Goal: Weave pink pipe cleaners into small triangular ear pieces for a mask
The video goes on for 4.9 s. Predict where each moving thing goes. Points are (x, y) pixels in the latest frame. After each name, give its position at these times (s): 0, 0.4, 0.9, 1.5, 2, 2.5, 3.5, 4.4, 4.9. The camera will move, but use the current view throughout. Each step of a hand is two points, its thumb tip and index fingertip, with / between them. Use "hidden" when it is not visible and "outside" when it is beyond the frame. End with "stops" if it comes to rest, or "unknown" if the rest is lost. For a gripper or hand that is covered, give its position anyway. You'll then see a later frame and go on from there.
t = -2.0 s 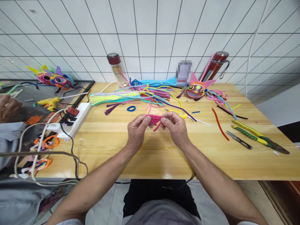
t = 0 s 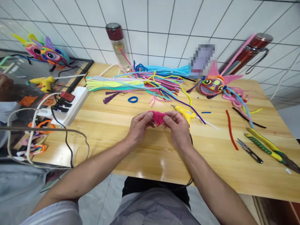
pink woven pipe cleaner triangle: (158, 118) (158, 118) (157, 118) (157, 118) (158, 118) (156, 125) (155, 128) (152, 131) (152, 132)
bent pink pipe cleaner outline: hidden (160, 122) (159, 123) (159, 123) (160, 122) (167, 111) (163, 124) (157, 136) (155, 137)
left hand: (154, 112)/(155, 116) (153, 112)/(156, 115) (152, 113)/(155, 116) (153, 112)/(155, 116) (153, 110)/(151, 105) (149, 110)/(152, 110) (150, 125)/(154, 127) (147, 136)/(153, 125) (149, 135)/(152, 128)
right hand: (163, 116)/(165, 115) (161, 117)/(165, 115) (161, 118)/(165, 114) (161, 118)/(165, 115) (161, 120)/(163, 114) (165, 117)/(170, 116) (169, 122)/(170, 122) (162, 132)/(160, 132) (160, 133)/(158, 132)

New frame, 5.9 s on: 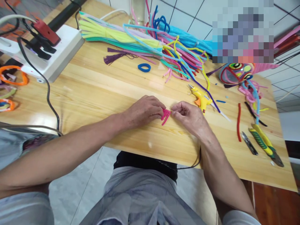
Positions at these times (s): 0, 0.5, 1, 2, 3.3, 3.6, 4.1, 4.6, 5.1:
pink woven pipe cleaner triangle: (165, 114) (165, 113) (160, 113) (162, 114) (158, 111) stops
left hand: (161, 114)/(161, 118) (163, 115)/(162, 116) (158, 115)/(164, 110) (158, 113)/(156, 116) (155, 111)/(159, 108) (152, 109)/(156, 106) (152, 108)/(151, 112) stops
right hand: (172, 113)/(170, 111) (171, 114)/(167, 110) (171, 114)/(167, 111) (170, 114)/(166, 110) (161, 114)/(160, 116) stops

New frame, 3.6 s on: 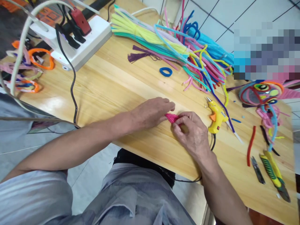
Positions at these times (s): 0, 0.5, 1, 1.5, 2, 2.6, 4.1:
left hand: (166, 115)/(170, 113) (166, 114)/(163, 117) (167, 114)/(162, 117) (166, 114)/(163, 117) (163, 114)/(162, 115) (166, 114)/(165, 114) (163, 113)/(161, 118)

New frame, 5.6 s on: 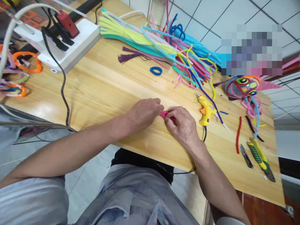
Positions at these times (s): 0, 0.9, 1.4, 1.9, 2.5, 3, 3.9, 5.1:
pink woven pipe cleaner triangle: (164, 114) (166, 115) (168, 117) (169, 117) (170, 117) (171, 118) (171, 118) (165, 115)
left hand: (157, 111)/(155, 115) (161, 111)/(162, 117) (161, 115)/(163, 119) (160, 113)/(161, 118) (159, 115)/(162, 119) (163, 117)/(165, 118) (162, 117)/(165, 120) (159, 115)/(162, 113)
right hand: (169, 117)/(166, 120) (169, 118)/(166, 120) (168, 117)/(166, 120) (182, 114)/(179, 112) (176, 122)/(173, 125) (175, 121)/(172, 123) (178, 119)/(175, 117) (171, 120)/(168, 122)

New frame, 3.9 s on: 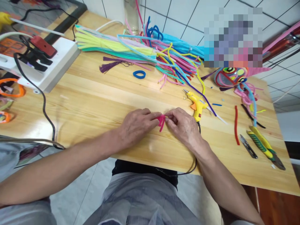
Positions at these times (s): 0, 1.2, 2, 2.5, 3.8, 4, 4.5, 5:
pink woven pipe cleaner triangle: (161, 119) (154, 117) stops
left hand: (151, 120)/(155, 122) (148, 117)/(151, 115) (146, 114)/(147, 117) (148, 115)/(146, 118) (147, 115)/(149, 118) (147, 115)/(148, 118) (146, 115)/(146, 116) (146, 114)/(146, 117)
right hand: (168, 119)/(164, 117) (159, 121)/(157, 124) stops

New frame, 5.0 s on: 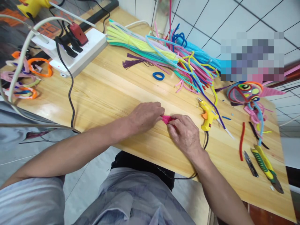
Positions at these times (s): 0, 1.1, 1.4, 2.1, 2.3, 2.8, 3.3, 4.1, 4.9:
pink woven pipe cleaner triangle: (166, 119) (166, 119) (165, 119) (165, 119) (168, 120) (171, 123) stops
left hand: (159, 115)/(157, 117) (160, 116)/(158, 116) (160, 115)/(157, 117) (160, 114)/(160, 116) (167, 118)/(167, 122) (164, 118)/(164, 122) (163, 119)/(165, 122) (162, 126)/(166, 127) (162, 126)/(167, 127)
right hand: (170, 123)/(168, 126) (170, 123)/(167, 125) (169, 123)/(167, 126) (169, 123)/(167, 126) (170, 122)/(167, 126) (176, 126)/(173, 127) (176, 127)/(172, 128) (178, 125)/(176, 123) (179, 124)/(176, 119)

